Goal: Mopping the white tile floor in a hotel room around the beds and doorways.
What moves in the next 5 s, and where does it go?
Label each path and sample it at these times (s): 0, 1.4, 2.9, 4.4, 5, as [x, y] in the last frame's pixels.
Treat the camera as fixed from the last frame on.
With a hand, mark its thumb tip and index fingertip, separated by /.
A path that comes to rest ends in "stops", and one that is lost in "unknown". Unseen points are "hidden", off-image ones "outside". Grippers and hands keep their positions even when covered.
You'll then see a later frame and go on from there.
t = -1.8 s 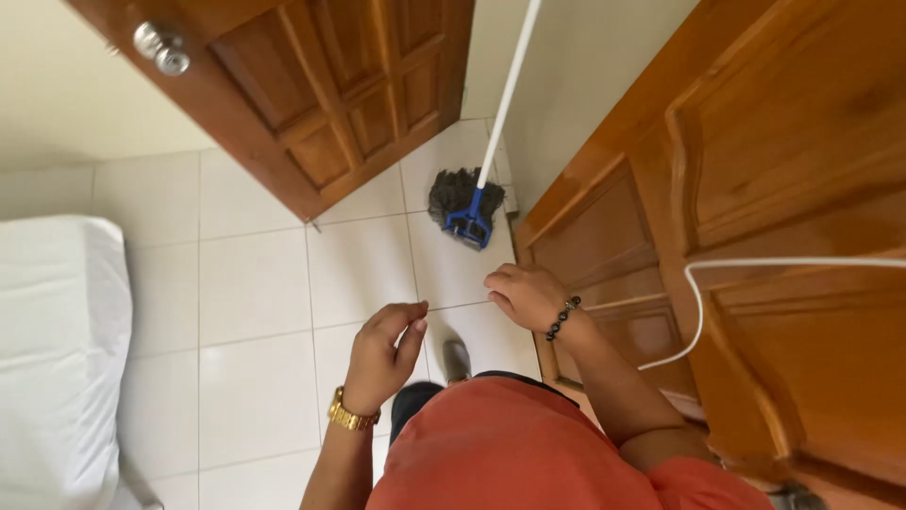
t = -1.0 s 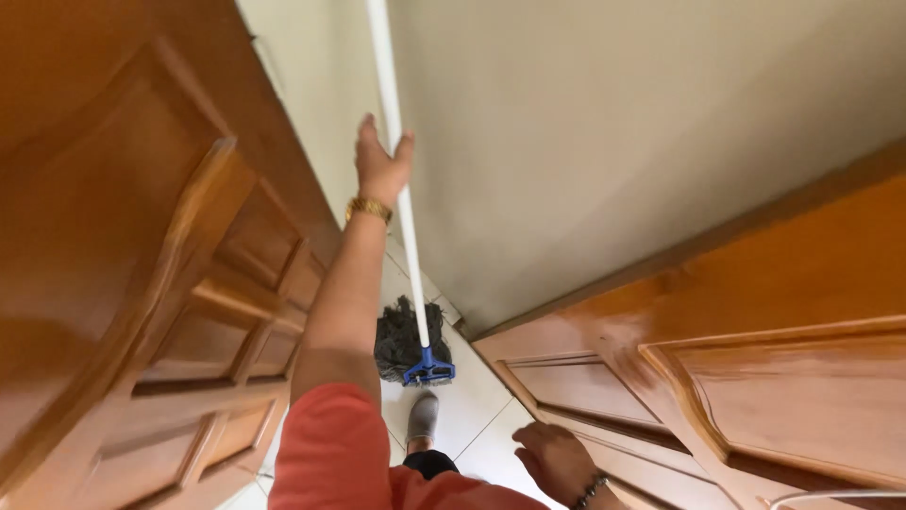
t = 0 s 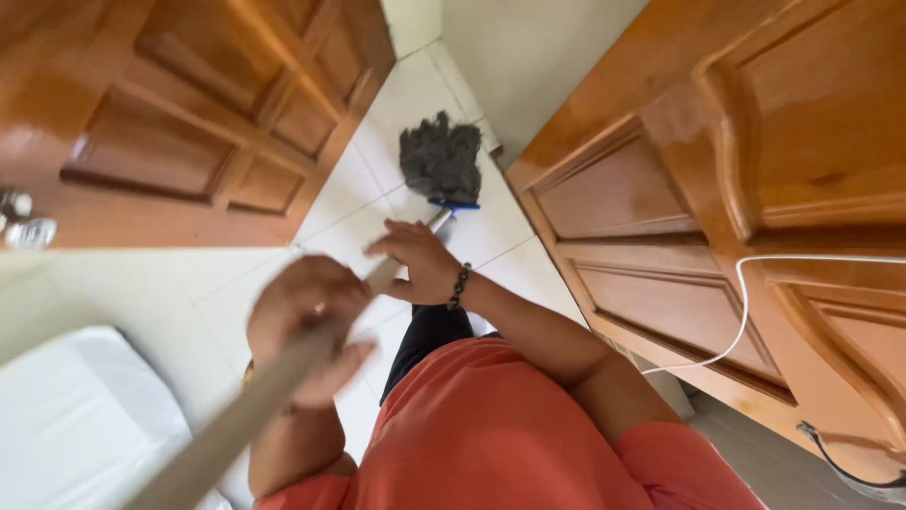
gray string mop with white and blue handle: [396, 261] [407, 161] [400, 317] [340, 200] [380, 175]
left hand: [377, 348]/[355, 302] [345, 272]/[338, 275] outside [215, 31]/[219, 57] outside
right hand: [382, 288]/[369, 253] [366, 186]/[380, 182] [319, 453]/[333, 458] [399, 168]/[398, 151] [445, 94]/[449, 90]

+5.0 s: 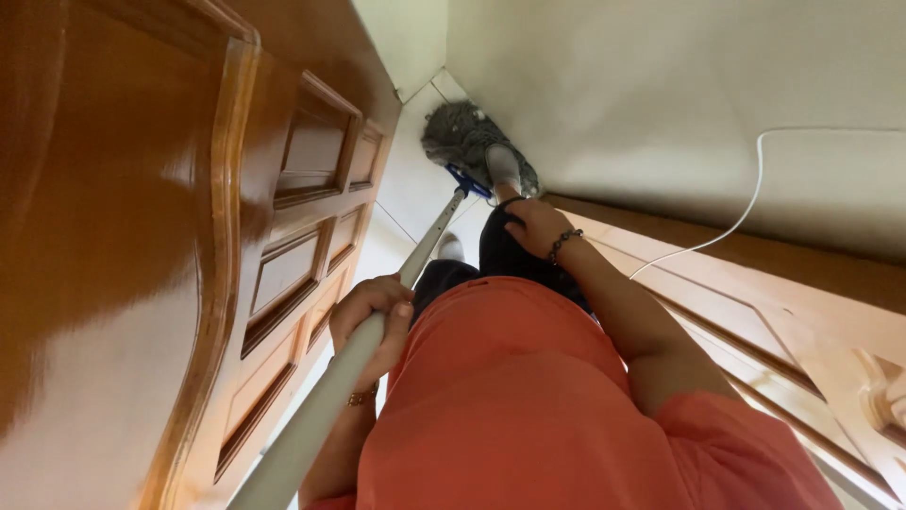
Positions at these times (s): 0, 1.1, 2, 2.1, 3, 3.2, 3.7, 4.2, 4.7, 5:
gray string mop with white and blue handle: [423, 249] [417, 275] [580, 506] outside [382, 481] [375, 494] outside outside outside outside
left hand: [405, 300]/[397, 319] outside/[272, 485] outside outside unknown
right hand: [509, 228]/[508, 215] [384, 299]/[383, 288] [545, 444]/[552, 435] [550, 450]/[556, 442] outside outside outside outside outside outside/[445, 506]

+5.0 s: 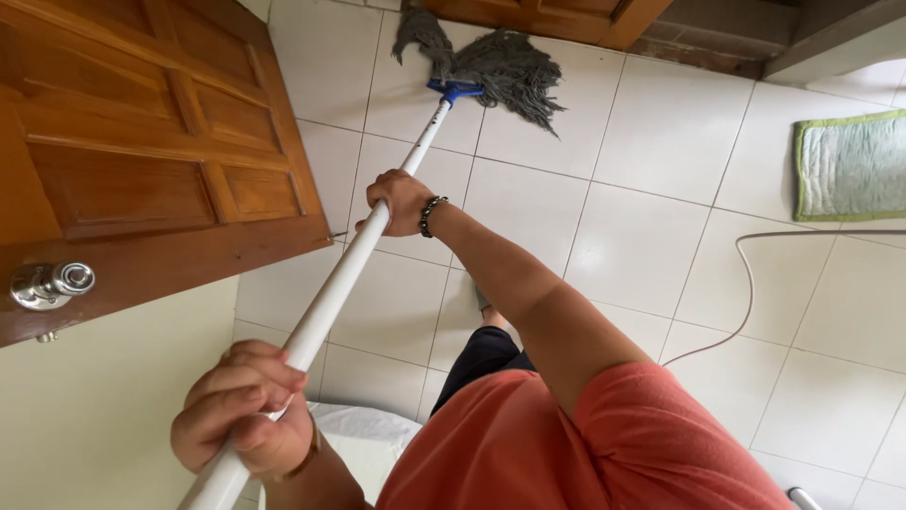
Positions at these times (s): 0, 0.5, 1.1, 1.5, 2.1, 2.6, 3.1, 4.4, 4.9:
gray string mop with white and blue handle: [409, 166] [516, 233] [582, 39] outside [664, 80] [542, 104] [343, 215] [400, 389] [268, 383]
left hand: [254, 438]/[258, 405] [398, 375]/[410, 335] [384, 64]/[376, 57] outside [609, 10]/[603, 6] [334, 91]/[329, 99] unknown
right hand: [365, 229]/[384, 215] [503, 235]/[512, 226] [492, 124]/[512, 125] [402, 54]/[420, 55] [620, 131]/[637, 129] [485, 150]/[486, 138] [283, 260]/[296, 253] [337, 399]/[353, 399] [212, 440]/[219, 429]

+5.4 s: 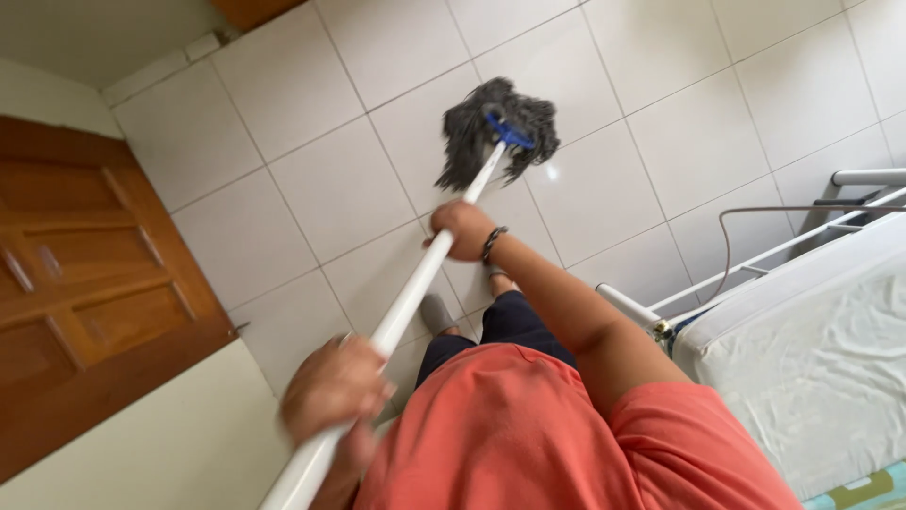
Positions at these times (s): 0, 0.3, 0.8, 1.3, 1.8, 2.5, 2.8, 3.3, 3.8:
gray string mop with white and blue handle: [470, 198] [552, 130] [574, 146] [479, 190] [490, 63] [526, 60] outside outside outside
left hand: [371, 414]/[372, 410] [569, 226]/[555, 187] [605, 212]/[584, 203] [486, 315]/[474, 331] [476, 116]/[467, 137] [506, 142]/[498, 161] outside outside outside
right hand: [424, 243]/[436, 233] [525, 151]/[538, 110] [545, 160]/[547, 133] [438, 262]/[451, 251] [474, 164]/[486, 101] [476, 152]/[471, 97] [475, 53]/[471, 29] outside outside

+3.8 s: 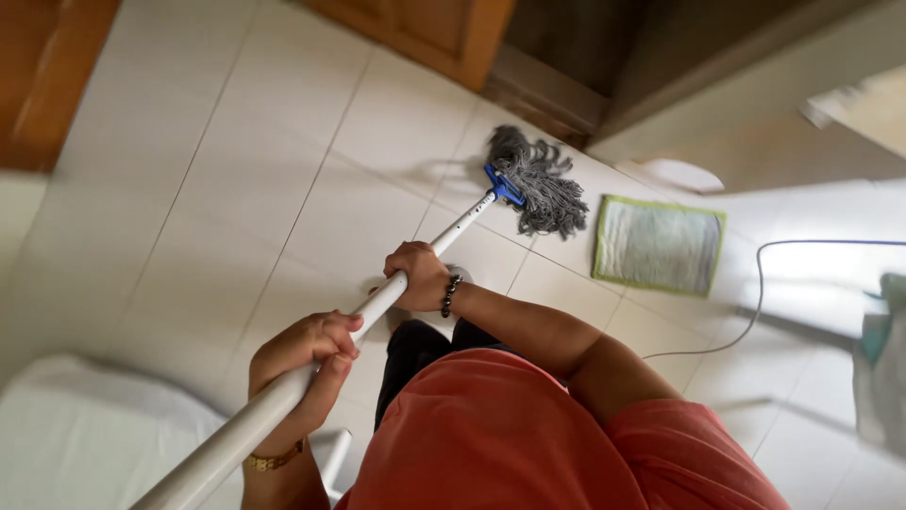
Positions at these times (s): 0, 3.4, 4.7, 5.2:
gray string mop with white and blue handle: [436, 246] [391, 459] [390, 452] [405, 453]
left hand: [354, 359]/[345, 374] outside outside outside
right hand: [379, 295]/[397, 286] [617, 336]/[616, 319] [617, 317]/[600, 303] [614, 312]/[606, 303]

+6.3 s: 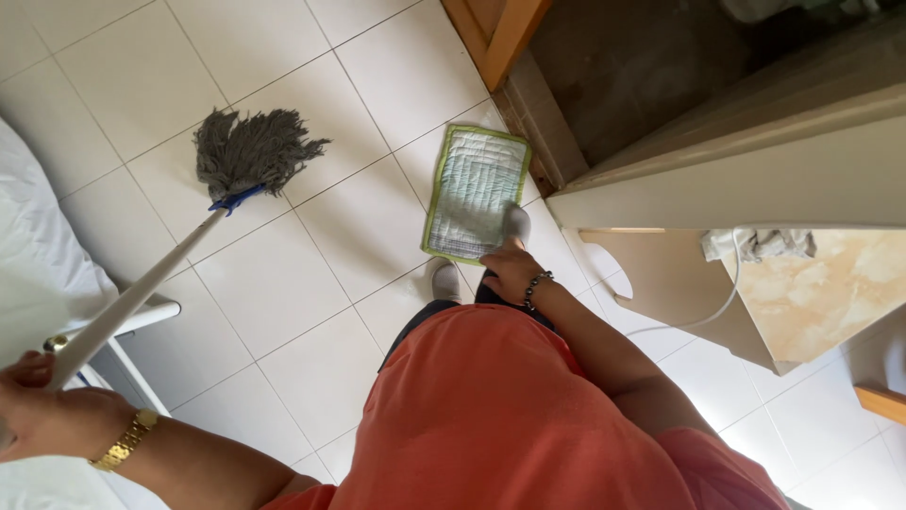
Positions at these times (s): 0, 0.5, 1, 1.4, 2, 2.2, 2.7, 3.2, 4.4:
gray string mop with white and blue handle: [166, 264] [171, 236] [220, 233] [232, 217] [218, 249] [175, 269] outside [31, 185] outside
left hand: outside/[38, 373] [29, 294]/[64, 302] [106, 288]/[138, 299] [129, 279]/[151, 269] [155, 305]/[157, 322] [118, 336]/[120, 357] outside outside outside
right hand: [491, 281]/[485, 268] [530, 272]/[525, 257] [578, 260]/[569, 245] [581, 263]/[571, 247] [550, 226]/[540, 211] [489, 215]/[476, 204] [190, 304]/[129, 270] [138, 255]/[146, 239] outside

